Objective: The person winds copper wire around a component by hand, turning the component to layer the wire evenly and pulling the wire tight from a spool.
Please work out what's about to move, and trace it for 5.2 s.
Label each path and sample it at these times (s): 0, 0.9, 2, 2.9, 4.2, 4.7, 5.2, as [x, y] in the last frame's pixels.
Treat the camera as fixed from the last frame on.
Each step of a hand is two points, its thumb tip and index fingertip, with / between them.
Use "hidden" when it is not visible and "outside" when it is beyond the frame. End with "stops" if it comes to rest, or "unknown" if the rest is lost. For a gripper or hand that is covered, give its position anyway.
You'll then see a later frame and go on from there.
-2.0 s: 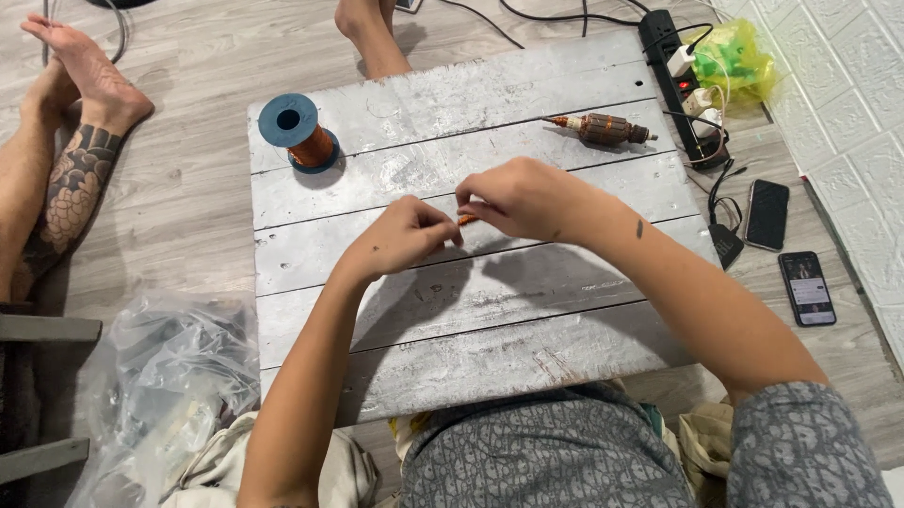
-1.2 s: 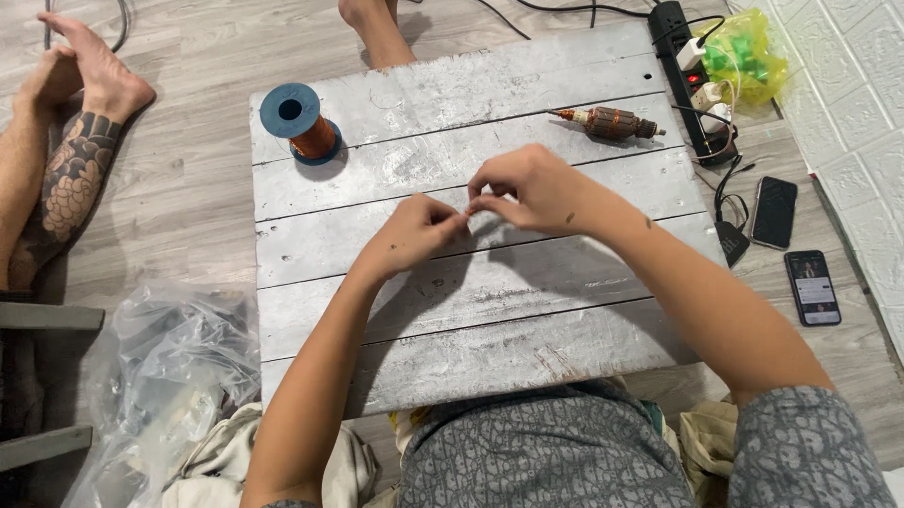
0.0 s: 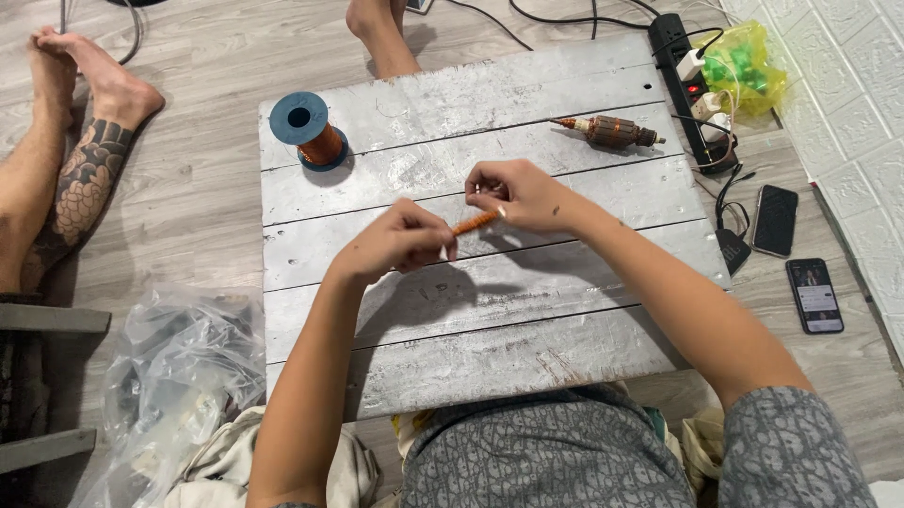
thin rod wound with copper wire: [473, 223] [445, 179] [471, 244] [490, 247] [459, 182] [480, 227] [492, 241]
left hand: [453, 238]/[451, 261] [432, 203]/[435, 223] [462, 244]/[463, 260] [470, 254]/[478, 274] [448, 201]/[450, 223] [469, 233]/[469, 246] [475, 248]/[473, 265]
right hand: [470, 203]/[473, 199] [467, 231]/[467, 232] [471, 232]/[475, 234] [474, 206]/[475, 208] [474, 223]/[469, 222] [480, 223]/[479, 222] [476, 217]/[473, 214]

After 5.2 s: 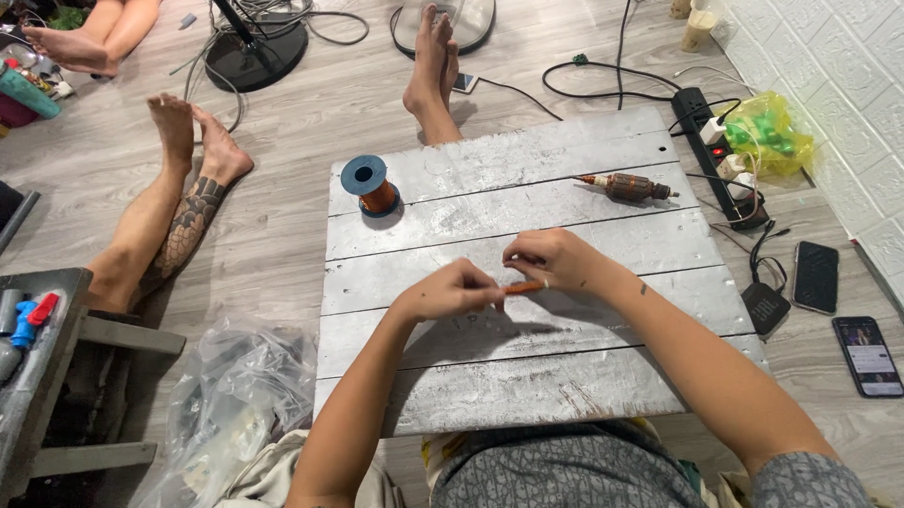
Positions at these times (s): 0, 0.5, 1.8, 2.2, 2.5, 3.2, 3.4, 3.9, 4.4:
thin rod wound with copper wire: [523, 288] [491, 239] [483, 219] [533, 309] [497, 231] [521, 287] [539, 312] [494, 228] [522, 287]
left hand: [506, 294]/[505, 309] [479, 254]/[480, 269] [472, 232]/[477, 257] [515, 310]/[507, 334] [482, 245]/[489, 265] [501, 293]/[505, 306] [521, 317]/[519, 326] [479, 246]/[488, 261] [497, 291]/[507, 307]

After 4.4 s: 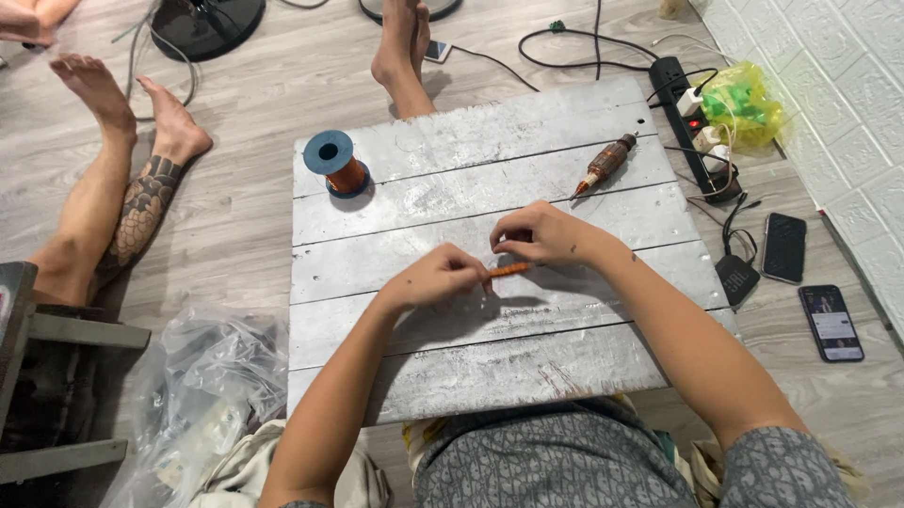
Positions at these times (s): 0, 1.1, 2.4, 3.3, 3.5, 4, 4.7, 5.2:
thin rod wound with copper wire: [507, 270] [521, 280] [462, 211] [482, 274] [473, 263] [481, 264] [483, 259] [467, 243]
left hand: [482, 275]/[492, 291] [497, 282]/[493, 299] [443, 229]/[449, 250] [463, 279]/[463, 303] [455, 268]/[453, 284] [461, 267]/[466, 287] [461, 273]/[467, 292] [459, 251]/[464, 258]
right hand: [495, 246]/[489, 247] [499, 247]/[490, 248] [474, 249]/[468, 247] [469, 244]/[470, 244] [474, 249]/[472, 246] [475, 229]/[475, 228] [469, 243]/[469, 242] [475, 251]/[475, 251]

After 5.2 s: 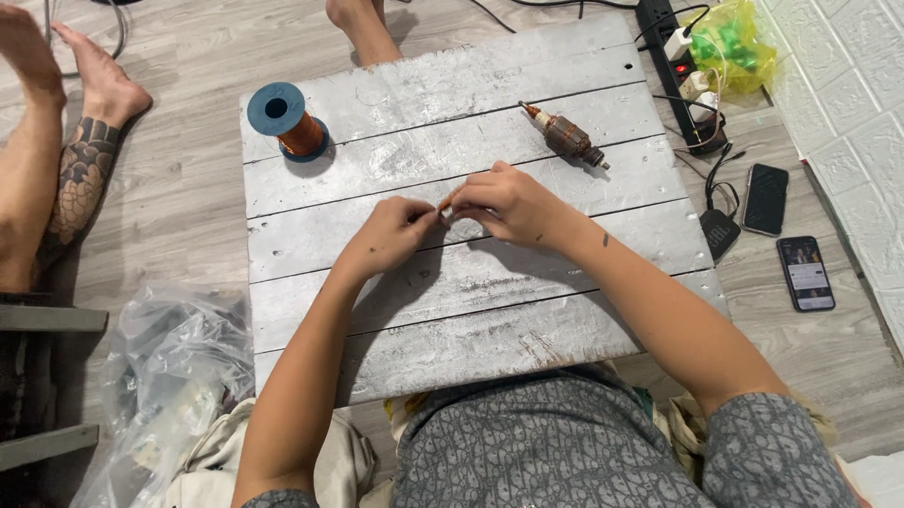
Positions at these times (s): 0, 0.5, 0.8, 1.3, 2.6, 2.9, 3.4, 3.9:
thin rod wound with copper wire: [445, 205] [448, 177] [474, 226] [459, 214] [436, 160] [423, 158] [368, 142] [314, 129]
electric motor armature: [565, 137] [565, 137] [565, 137] [565, 137] [541, 155] [517, 180] [592, 147] [618, 122]
left hand: [437, 214]/[442, 221] [434, 197]/[435, 223] [451, 240]/[457, 260] [452, 218]/[459, 232] [429, 179]/[429, 202] [413, 178]/[416, 204] [365, 166]/[378, 194] [317, 159]/[341, 189]
right hand: [453, 214]/[453, 214] [456, 207]/[443, 205] [456, 201]/[456, 201] [464, 210]/[463, 209] [526, 174]/[527, 145] [499, 188]/[506, 151] [571, 117]/[583, 90] [584, 138]/[607, 89]

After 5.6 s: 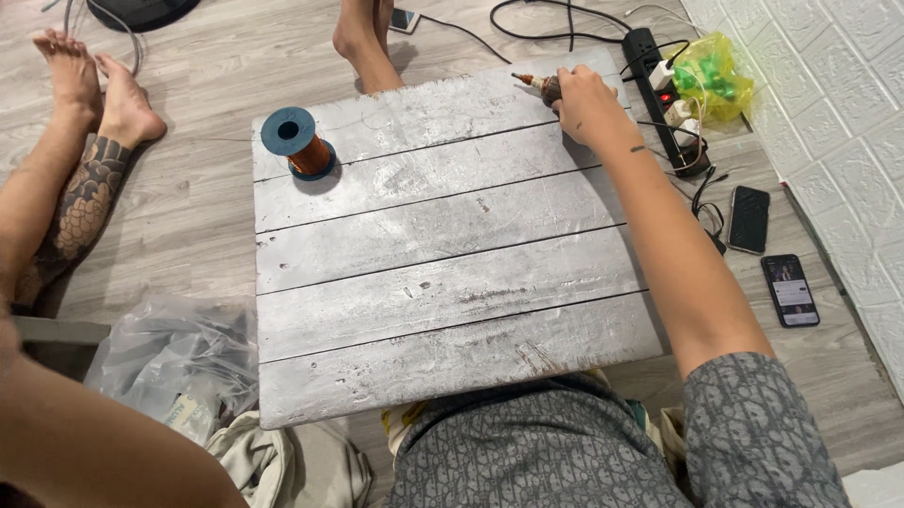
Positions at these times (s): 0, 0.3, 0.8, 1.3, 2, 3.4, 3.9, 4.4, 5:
thin rod wound with copper wire: hidden [342, 178] [469, 198] [491, 251] [492, 260] [485, 250] [451, 190] [449, 203] [478, 249]
right hand: [555, 103]/[562, 88] [561, 102]/[554, 53] [464, 224]/[455, 229] [474, 219]/[469, 224] [471, 211]/[472, 213] [463, 213]/[466, 211] [464, 229]/[462, 228] [460, 242]/[462, 237] [461, 215]/[460, 214]

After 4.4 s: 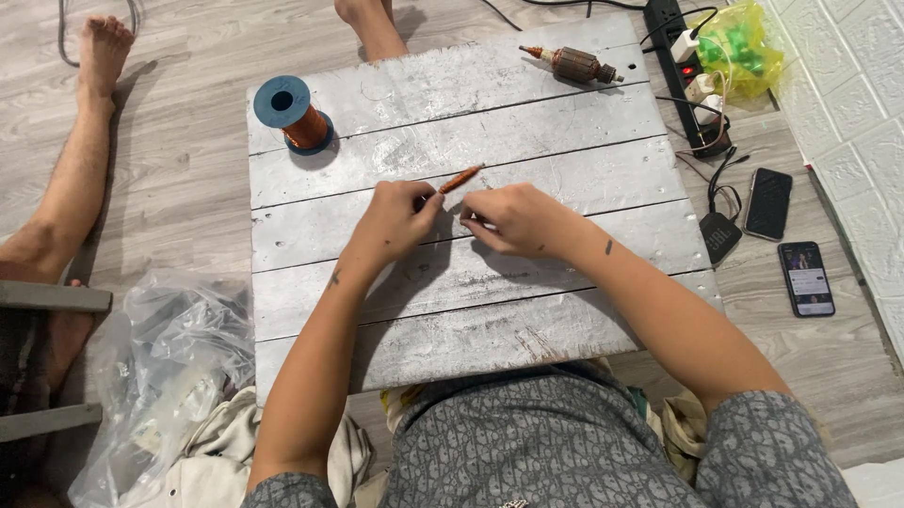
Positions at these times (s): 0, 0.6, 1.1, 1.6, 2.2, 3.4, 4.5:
thin rod wound with copper wire: [458, 181] [487, 230] [456, 167] [507, 230] [470, 160] [491, 221] [501, 234]
left hand: [441, 199]/[441, 206] [467, 234]/[465, 242] [439, 188]/[439, 205] [479, 238]/[477, 247] [458, 183]/[462, 198] [474, 233]/[470, 249] [475, 239]/[473, 248]
right hand: [468, 222]/[470, 217] [470, 194]/[469, 193] [475, 219]/[465, 208] [490, 192]/[485, 193] [477, 203]/[479, 202] [483, 219]/[472, 221] [483, 204]/[483, 204]

